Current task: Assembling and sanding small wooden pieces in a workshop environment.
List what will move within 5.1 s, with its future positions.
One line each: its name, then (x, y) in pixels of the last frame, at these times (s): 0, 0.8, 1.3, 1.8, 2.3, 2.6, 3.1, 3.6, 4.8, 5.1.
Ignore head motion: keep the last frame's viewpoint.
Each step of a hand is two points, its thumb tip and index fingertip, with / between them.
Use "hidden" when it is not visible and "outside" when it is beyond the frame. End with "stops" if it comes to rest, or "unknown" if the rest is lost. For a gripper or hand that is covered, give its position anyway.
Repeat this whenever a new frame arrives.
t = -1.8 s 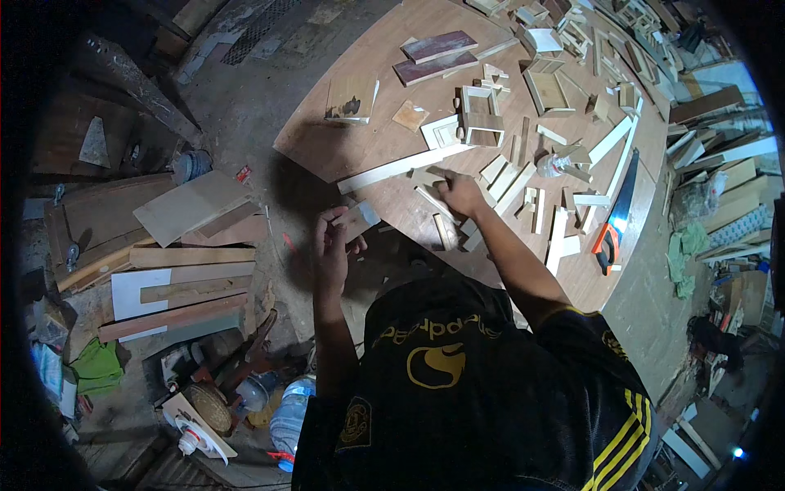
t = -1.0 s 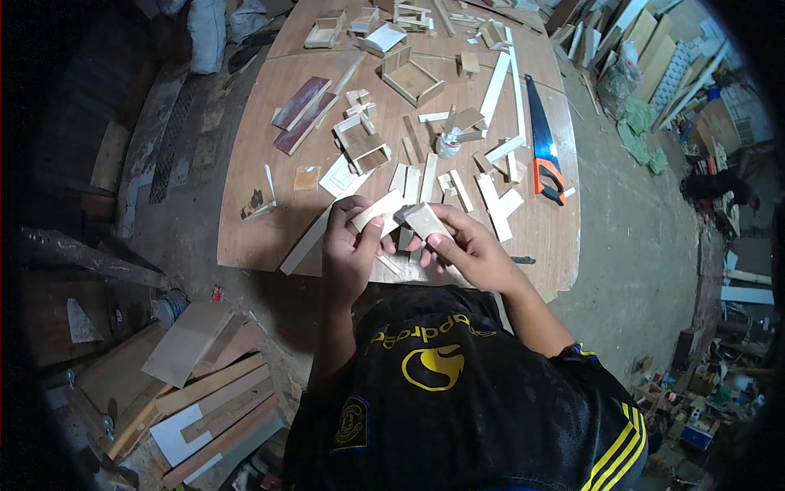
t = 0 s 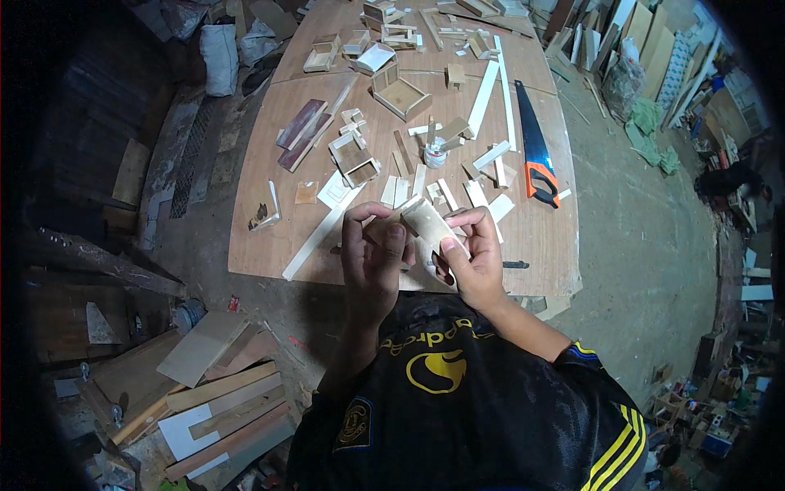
short wide pale wood piece: (386, 225) (390, 209) (399, 200) (404, 200) (406, 208) (412, 210) (425, 216) (468, 208) (568, 197) (528, 202)
short pale wood slat: (429, 227) (432, 207) (442, 199) (446, 202) (449, 207) (453, 210) (464, 214) (497, 207) (574, 224) (546, 224)
left hand: (400, 228)/(389, 213) (410, 213)/(393, 199) (419, 203)/(398, 189) (422, 203)/(400, 189) (423, 212)/(404, 196) (430, 214)/(410, 200) (440, 220)/(417, 204) (475, 225)/(446, 187) (539, 229)/(512, 187) (495, 235)/(476, 198)
right hand: (442, 242)/(450, 223) (445, 222)/(451, 205) (450, 217)/(456, 199) (453, 217)/(460, 200) (455, 221)/(462, 206) (460, 223)/(465, 208) (469, 228)/(473, 211) (497, 225)/(506, 207) (556, 236)/(572, 228) (526, 238)/(537, 225)

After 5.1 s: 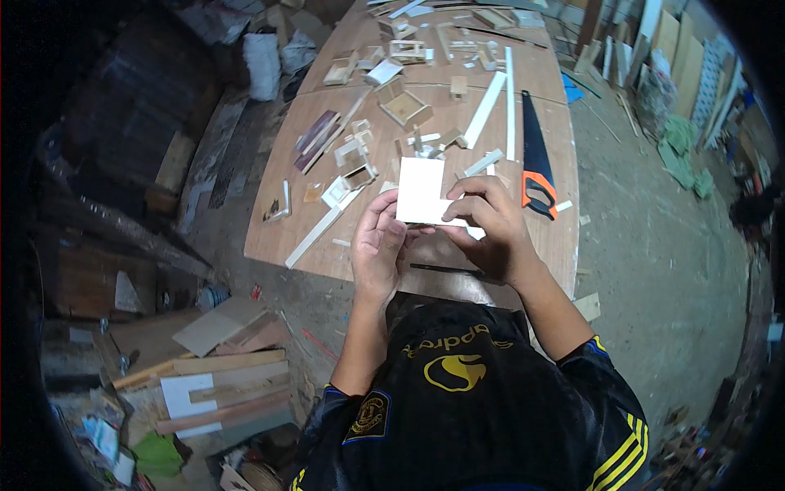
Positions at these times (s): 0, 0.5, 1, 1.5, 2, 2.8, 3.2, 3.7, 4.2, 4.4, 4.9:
short wide pale wood piece: (421, 188) (396, 229) (384, 239) (301, 229) (292, 238) stops
short pale wood slat: (456, 214) (421, 239) (400, 245) (313, 230) (302, 234) stops
dark red sanding block: hidden (375, 229) (375, 229) (375, 229) (375, 229) (375, 229) (375, 229) (375, 229) (375, 229) (377, 232) (349, 235)
left hand: (395, 221)/(398, 192) (390, 245)/(399, 243) (332, 272)/(342, 273) (264, 282)/(274, 283) (256, 299)/(266, 299) (338, 258)/(341, 254) (362, 273)/(365, 272) (384, 308)/(385, 308) (376, 260)/(374, 248) (376, 242)/(381, 217) (355, 234)/(350, 237)
right hand: (449, 230)/(454, 216) (424, 258)/(421, 238) (414, 259)/(407, 243) (332, 237)/(323, 224) (321, 236)/(312, 226) (384, 300)/(392, 300) (418, 323)/(422, 324) (459, 339)/(468, 338) (468, 333)/(478, 334) (483, 315)/(489, 315) (481, 279)/(483, 278)

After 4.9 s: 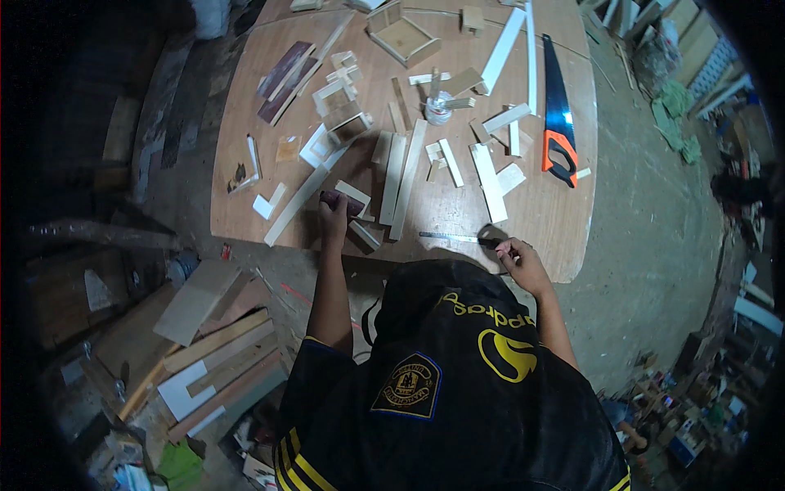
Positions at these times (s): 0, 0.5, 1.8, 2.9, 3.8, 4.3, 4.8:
left hand: (344, 195)/(336, 196) (341, 191)/(328, 187) (444, 314)/(435, 293) (490, 324)/(489, 299) (477, 330)/(475, 307) (493, 293)/(499, 268) (394, 279)/(398, 328)
right hand: (501, 253)/(502, 250) (496, 257)/(496, 253) (508, 317)/(511, 313) (533, 323)/(529, 318) (522, 326)/(523, 327) (512, 321)/(506, 306) (394, 367)/(408, 330)

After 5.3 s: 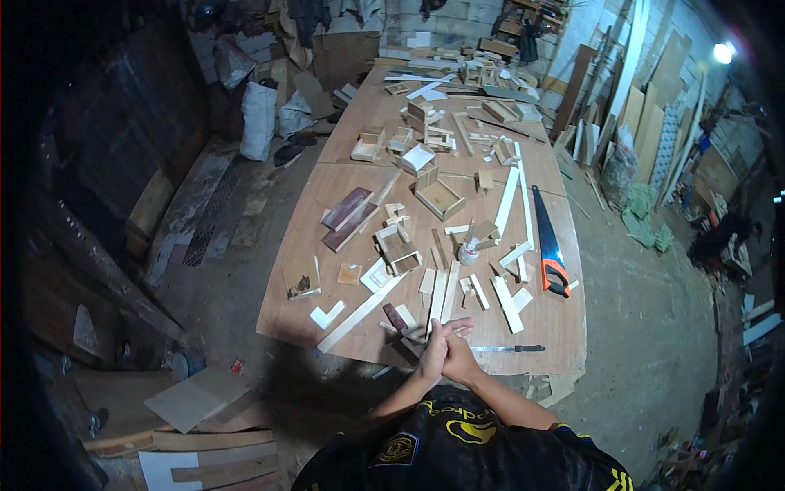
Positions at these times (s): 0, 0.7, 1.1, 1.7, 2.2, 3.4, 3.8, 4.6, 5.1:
left hand: (429, 320)/(469, 323) (479, 281)/(495, 322) (476, 332)/(495, 350) (595, 389)/(607, 349) (572, 339)/(568, 382) (559, 312)/(587, 332) (563, 328)/(592, 348) (571, 372)/(570, 374) (512, 423)/(514, 416)
right hand: (428, 354)/(430, 337) (490, 313)/(480, 307) (494, 328)/(462, 326) (626, 349)/(565, 337) (590, 408)/(550, 410) (612, 375)/(585, 358) (611, 404)/(598, 384) (618, 388)/(595, 380) (540, 401)/(531, 399)

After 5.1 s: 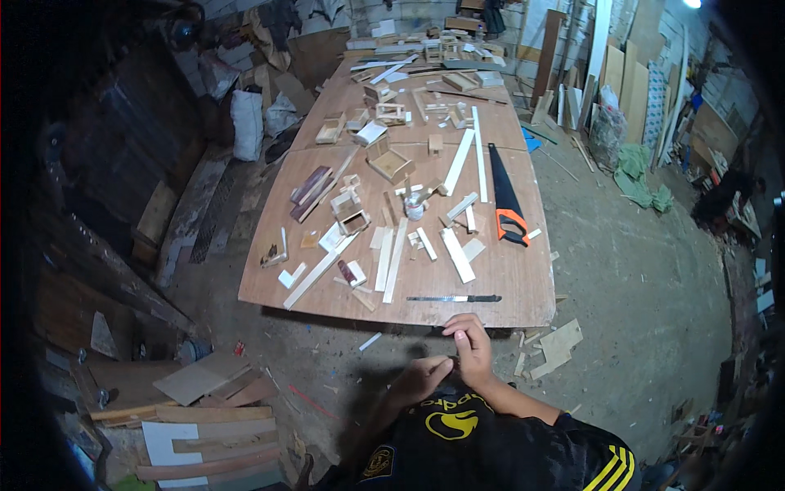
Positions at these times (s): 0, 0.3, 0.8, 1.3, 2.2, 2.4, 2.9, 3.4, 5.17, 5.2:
thin black-handled saw blade: (455, 298) (455, 298) (455, 298) (458, 300) (507, 326) (521, 323) (518, 276) (488, 283) (516, 277) (516, 277)
left hand: (447, 371)/(453, 365) (401, 375)/(406, 373) (422, 365)/(422, 360) (451, 311)/(451, 295) (510, 330)/(507, 327) (504, 322)/(507, 310) (468, 312)/(462, 301) (427, 302)/(422, 296) (456, 248)/(459, 254) (457, 249)/(459, 253)
right hand: (453, 336)/(445, 335) (435, 377)/(428, 364) (462, 404)/(458, 387) (519, 377)/(517, 361) (520, 345)/(513, 329) (520, 346)/(516, 331) (531, 303)/(525, 291) (509, 308)/(502, 296) (524, 315)/(524, 303) (523, 316)/(524, 303)

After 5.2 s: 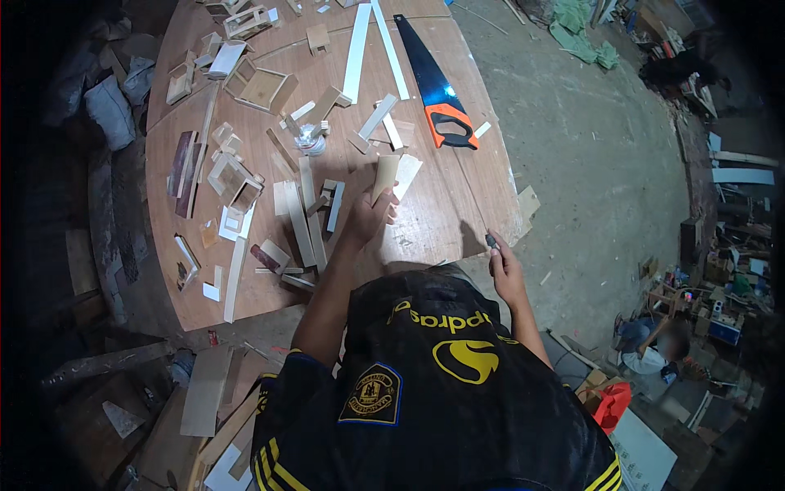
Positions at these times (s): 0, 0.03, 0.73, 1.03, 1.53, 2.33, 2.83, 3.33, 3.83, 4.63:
thin black-handled saw blade: (477, 211) (477, 211) (486, 227) (499, 218) (494, 224) (499, 244) (482, 242) (446, 212) (402, 247) hidden
flat whitish wooden plank: (385, 182) (386, 182) (351, 219) (359, 296) (388, 370) (386, 364) (385, 369) (354, 390) (300, 371) (269, 397)
left hand: (389, 190)/(394, 190) (391, 192)/(393, 189) (388, 223)/(345, 200) (390, 297)/(350, 295) (385, 376)/(362, 362) (391, 361)/(351, 362) (359, 378)/(335, 384) (305, 401)/(309, 385) (253, 376)/(264, 362) (246, 404)/(247, 390)
right hand: (493, 251)/(490, 232) (493, 252)/(489, 233) (509, 250)/(500, 233) (520, 243)/(509, 230) (516, 241)/(502, 229) (520, 247)/(506, 235) (508, 249)/(494, 236) (481, 229)/(471, 206) (321, 263)/(301, 252) (222, 281)/(213, 273)

